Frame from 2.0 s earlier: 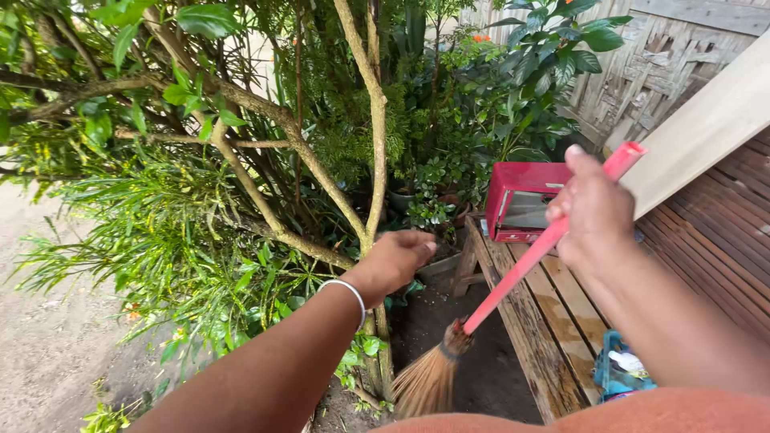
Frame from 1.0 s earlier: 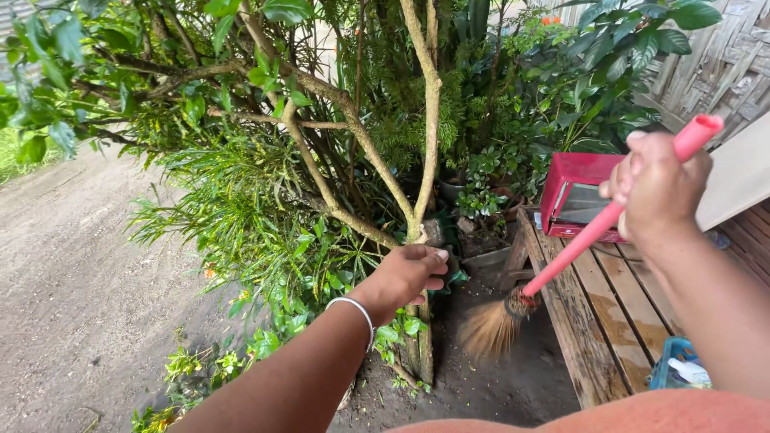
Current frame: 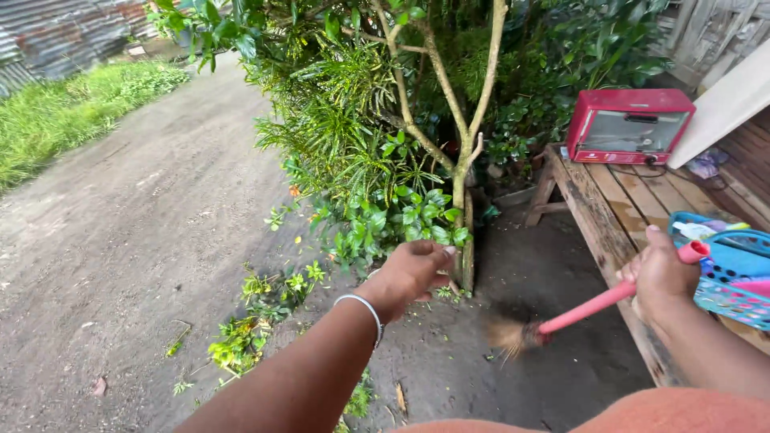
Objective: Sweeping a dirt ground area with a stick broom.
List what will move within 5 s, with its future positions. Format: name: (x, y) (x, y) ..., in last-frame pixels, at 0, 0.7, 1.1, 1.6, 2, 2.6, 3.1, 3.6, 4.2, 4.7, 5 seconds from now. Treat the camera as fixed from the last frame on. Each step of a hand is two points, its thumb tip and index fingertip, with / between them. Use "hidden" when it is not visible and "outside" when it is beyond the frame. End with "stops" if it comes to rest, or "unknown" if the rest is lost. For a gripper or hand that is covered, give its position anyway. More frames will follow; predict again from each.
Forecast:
stick broom with pink handle: (568, 318) (687, 431) outside outside outside outside outside outside outside outside outside
left hand: (452, 251)/(452, 262) outside outside outside outside outside outside outside outside outside outside
right hand: (652, 226)/(654, 258) (767, 419)/(755, 426) outside outside outside outside outside outside outside outside outside

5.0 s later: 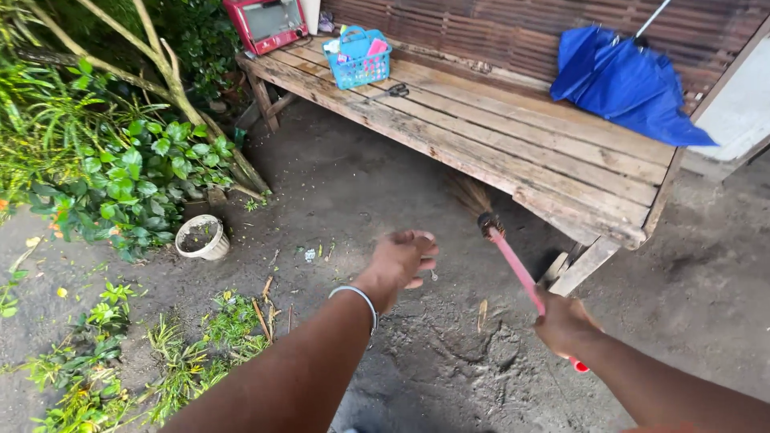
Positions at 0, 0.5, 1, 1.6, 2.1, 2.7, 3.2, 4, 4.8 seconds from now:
stick broom with pink handle: (505, 250) (519, 245) (422, 247) (473, 199) (349, 222) (288, 192) (273, 113) (268, 174) (171, 190)
left hand: (428, 239)/(433, 241) (422, 283)/(426, 277) (404, 282)/(407, 277) (368, 261)/(371, 258) (337, 259)/(342, 258) (254, 183)/(258, 190) (195, 158)/(205, 164) (193, 175)/(205, 176) (100, 234)/(116, 236)
right hand: (539, 324)/(538, 287) (516, 296)/(528, 278) (442, 288)/(442, 277) (468, 218)/(470, 217) (377, 245)/(370, 232) (337, 190)/(333, 187) (307, 118)/(310, 121) (316, 159)/(304, 164) (212, 168)/(212, 171)

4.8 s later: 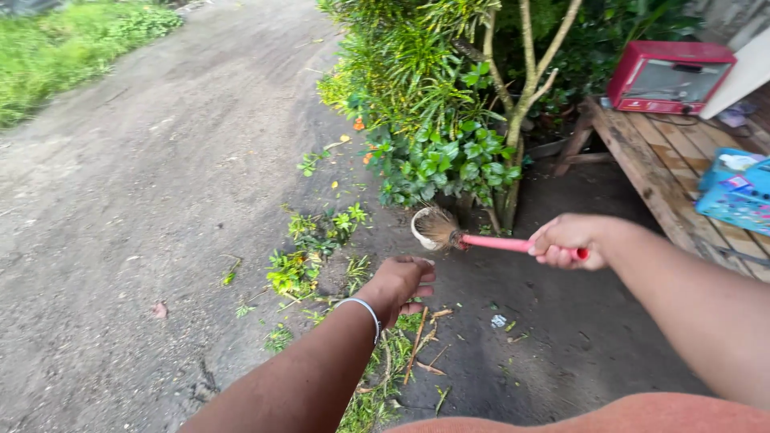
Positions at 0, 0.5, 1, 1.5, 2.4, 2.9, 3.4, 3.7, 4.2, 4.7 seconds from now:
stick broom with pink handle: (486, 242) (576, 247) (549, 240) (532, 278) (483, 397) outside outside outside outside hidden
left hand: (430, 265)/(433, 266) (483, 258)/(487, 260) (450, 267)/(453, 270) (452, 273)/(459, 272) (466, 342)/(469, 344) outside outside outside outside unknown
right hand: (537, 256)/(531, 251) (710, 261)/(684, 253) (610, 251)/(600, 251) (666, 278)/(642, 268) outside outside outside outside unknown

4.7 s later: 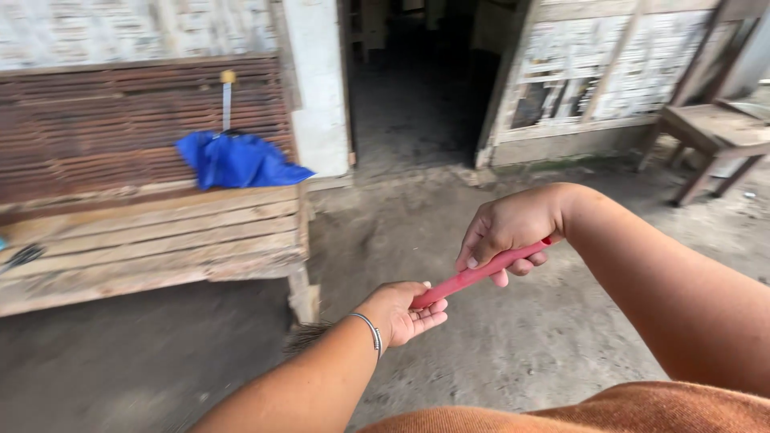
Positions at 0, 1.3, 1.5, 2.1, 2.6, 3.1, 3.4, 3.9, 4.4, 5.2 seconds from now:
stick broom with pink handle: (440, 291) (426, 94) (433, 85) (480, 72) (456, 76) (426, 106) (438, 114) (485, 128) (445, 85) (443, 77)
left hand: (426, 284)/(432, 291) (437, 108)/(437, 112) (438, 98)/(438, 102) (472, 72)/(472, 78) (460, 61)/(457, 81) (422, 70)/(425, 84) (426, 83)/(427, 91) (433, 79)/(433, 84) (440, 60)/(443, 73) (444, 53)/(437, 66)
right hand: (474, 267)/(464, 276) (444, 111)/(444, 110) (447, 97)/(444, 96) (479, 68)/(475, 76) (460, 72)/(455, 76) (429, 105)/(429, 108) (447, 114)/(444, 118) (489, 123)/(489, 128) (458, 82)/(453, 79) (448, 97)/(444, 94)

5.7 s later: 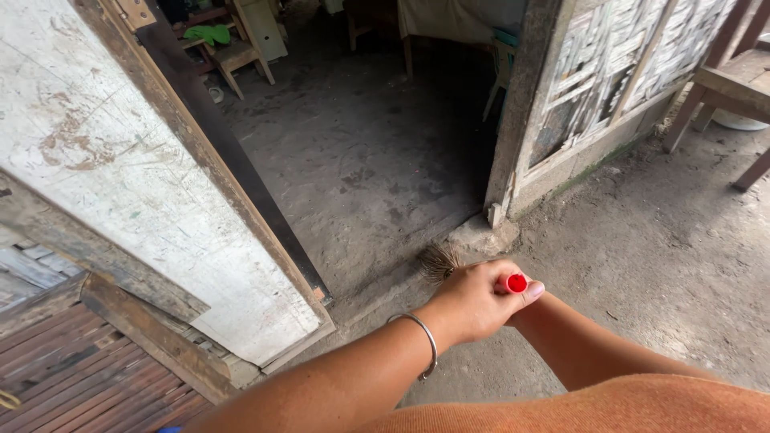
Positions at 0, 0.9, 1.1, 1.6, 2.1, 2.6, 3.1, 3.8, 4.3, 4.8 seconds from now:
stick broom with pink handle: (500, 284) (479, 330) (490, 372) (530, 326) (622, 373) (610, 293) (629, 248) (674, 266) (699, 188) outside
left hand: (545, 292)/(524, 294) (567, 389)/(500, 413) outside (585, 337)/(564, 368) (721, 375)/(689, 412) (717, 320)/(692, 315) (652, 215)/(629, 241) (714, 259)/(694, 273) outside/(748, 211) outside
right hand: (554, 324)/(548, 327) (470, 328)/(460, 331) (465, 317)/(454, 318) (527, 284)/(518, 286) (616, 342)/(605, 331) (608, 273)/(595, 287) (617, 231)/(597, 221) (657, 273)/(650, 279) (675, 199)/(671, 210) outside

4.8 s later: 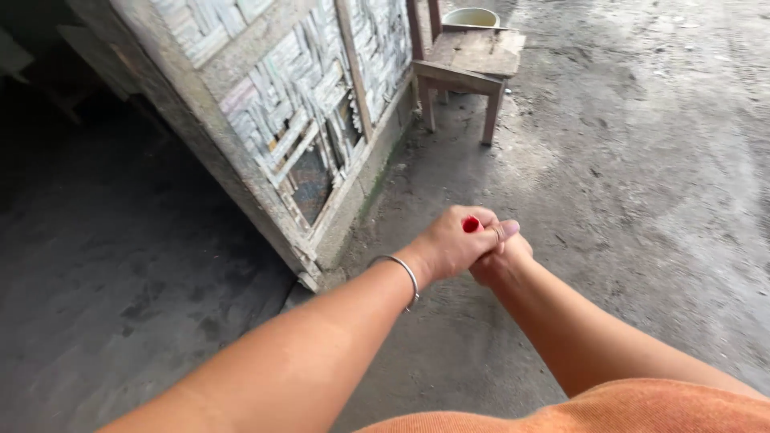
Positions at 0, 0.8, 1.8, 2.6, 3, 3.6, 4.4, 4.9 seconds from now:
stick broom with pink handle: (479, 230) (576, 265) (543, 57) outside outside outside outside outside
left hand: (516, 231)/(493, 256) (599, 227)/(588, 252) (562, 25)/(568, 30) outside outside outside outside outside
right hand: (479, 218)/(469, 224) (587, 223)/(572, 224) (550, 52)/(542, 61) outside/(607, 3) outside outside outside outside

